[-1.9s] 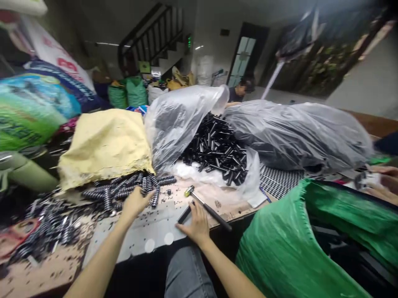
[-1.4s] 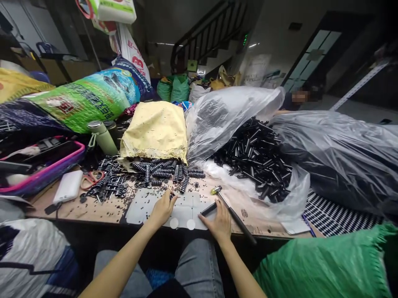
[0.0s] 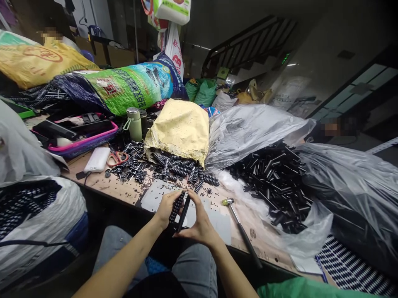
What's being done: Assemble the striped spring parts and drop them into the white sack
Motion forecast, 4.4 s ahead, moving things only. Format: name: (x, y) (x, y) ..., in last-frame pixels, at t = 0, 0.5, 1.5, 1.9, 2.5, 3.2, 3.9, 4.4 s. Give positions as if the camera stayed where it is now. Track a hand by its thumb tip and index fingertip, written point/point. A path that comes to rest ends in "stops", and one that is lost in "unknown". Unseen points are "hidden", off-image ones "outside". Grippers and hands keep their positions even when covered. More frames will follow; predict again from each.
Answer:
small mallet with black handle: (243, 232) (243, 232) (234, 222) (215, 219) (227, 218) (241, 225) (248, 229) (248, 229)
black plastic housing: (183, 214) (187, 213) (194, 210) (185, 211) hidden hidden hidden hidden
striped spring part: (176, 208) (182, 216) hidden hidden hidden hidden hidden hidden
black plastic housing: hidden hidden hidden hidden hidden hidden (253, 187) (197, 206)
striped spring part: hidden hidden hidden hidden hidden (172, 178) (185, 202) (188, 205)
left hand: (182, 191)/(186, 191) (192, 196)/(193, 202) (187, 211)/(195, 206) (199, 223)/(200, 208) (116, 186)/(121, 175) (170, 170)/(165, 167) (183, 204)/(186, 196) (202, 200)/(195, 203)
right hand: (177, 237)/(191, 193) (180, 231)/(193, 195) (235, 228)/(233, 233) (214, 233)/(209, 234) (229, 223)/(230, 229) (245, 221)/(247, 220) (250, 186)/(253, 187) (192, 219)/(200, 196)

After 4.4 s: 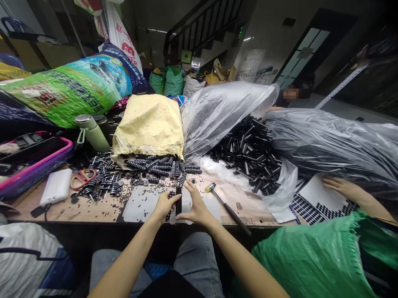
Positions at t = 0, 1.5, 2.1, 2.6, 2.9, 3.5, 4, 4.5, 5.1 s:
small mallet with black handle: (228, 209) (228, 209) (219, 202) (187, 216) (196, 204) (227, 205) (229, 210) stops
black plastic housing: (178, 201) (176, 209) (181, 202) (174, 208) (172, 197) hidden hidden hidden hidden
striped spring part: (170, 203) (172, 214) hidden hidden hidden hidden hidden hidden hidden
striped spring part: hidden hidden hidden hidden hidden hidden (150, 179) (140, 195) (137, 200)
left hand: (182, 194)/(177, 198) (180, 194)/(183, 194) (174, 207)/(183, 200) (190, 217)/(189, 201) (166, 202)/(173, 192) (118, 182)/(113, 180) (155, 187)/(155, 184) (146, 191)/(148, 195) (144, 196)/(146, 192)
right hand: (176, 216)/(181, 190) (173, 227)/(180, 191) (223, 206)/(224, 209) (195, 221)/(193, 223) (203, 209)/(203, 213) (226, 204)/(230, 203) (179, 179)/(179, 180) (164, 177)/(161, 178) (151, 183)/(150, 180)

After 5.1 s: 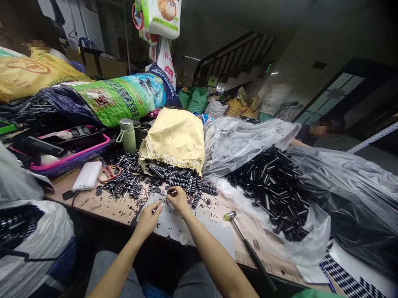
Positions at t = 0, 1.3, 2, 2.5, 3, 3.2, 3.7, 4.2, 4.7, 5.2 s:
striped spring part: (155, 209) (165, 211) (162, 211) (148, 209) (153, 211) (150, 210) (148, 208) (156, 206) (159, 203) (154, 209)
left hand: (163, 206)/(163, 202) (173, 209)/(174, 204) (168, 211)/(167, 202) (156, 207)/(156, 202) (160, 210)/(162, 202) (155, 209)/(156, 199) (154, 207)/(154, 201) (159, 206)/(162, 199) (163, 204)/(162, 192) (153, 200)/(156, 196)
right hand: (168, 194)/(168, 190) (180, 193)/(178, 196) (169, 201)/(167, 205) (160, 196)/(160, 195) (163, 200)/(165, 201) (156, 201)/(158, 202) (161, 193)/(161, 193) (164, 198)/(165, 199) (165, 202)/(163, 197) (169, 182)/(166, 182)

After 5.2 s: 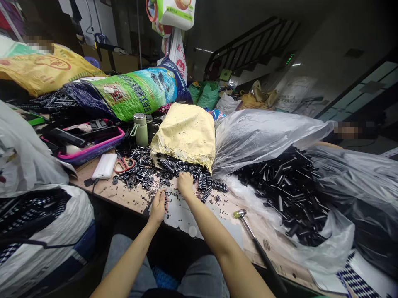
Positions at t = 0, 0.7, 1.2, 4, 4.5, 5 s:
striped spring part: (165, 201) (190, 204) (206, 210) hidden hidden (196, 217)
left hand: (165, 192)/(167, 189) (194, 205)/(196, 195) (210, 212)/(212, 202) unknown
right hand: (180, 176)/(177, 177) (199, 198)/(197, 199) (216, 206)/(214, 205) unknown

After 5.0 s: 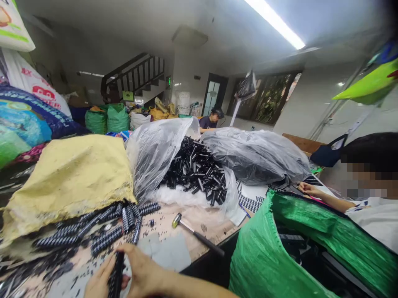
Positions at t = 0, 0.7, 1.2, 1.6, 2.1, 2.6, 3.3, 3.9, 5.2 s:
small mallet with black handle: (198, 235) (198, 235) (182, 234) (153, 251) (152, 254) (179, 228) (183, 234) (181, 230) (184, 234)
black plastic housing: (119, 274) (139, 258) (132, 257) (126, 261) (125, 254) hidden hidden hidden hidden
striped spring part: hidden hidden hidden hidden hidden hidden hidden (106, 249) (98, 280)
left hand: (118, 252)/(121, 252) (137, 266)/(140, 245) (121, 272)/(133, 253) (140, 266)/(135, 249) (122, 262)/(129, 246) unknown
right hand: outside/(117, 247) (139, 270)/(135, 241) (183, 235)/(185, 240) (153, 258)/(156, 267) (153, 258)/(156, 269) (181, 233)/(187, 237) (186, 235)/(187, 232) (183, 227)/(182, 224) (105, 222)/(112, 219)

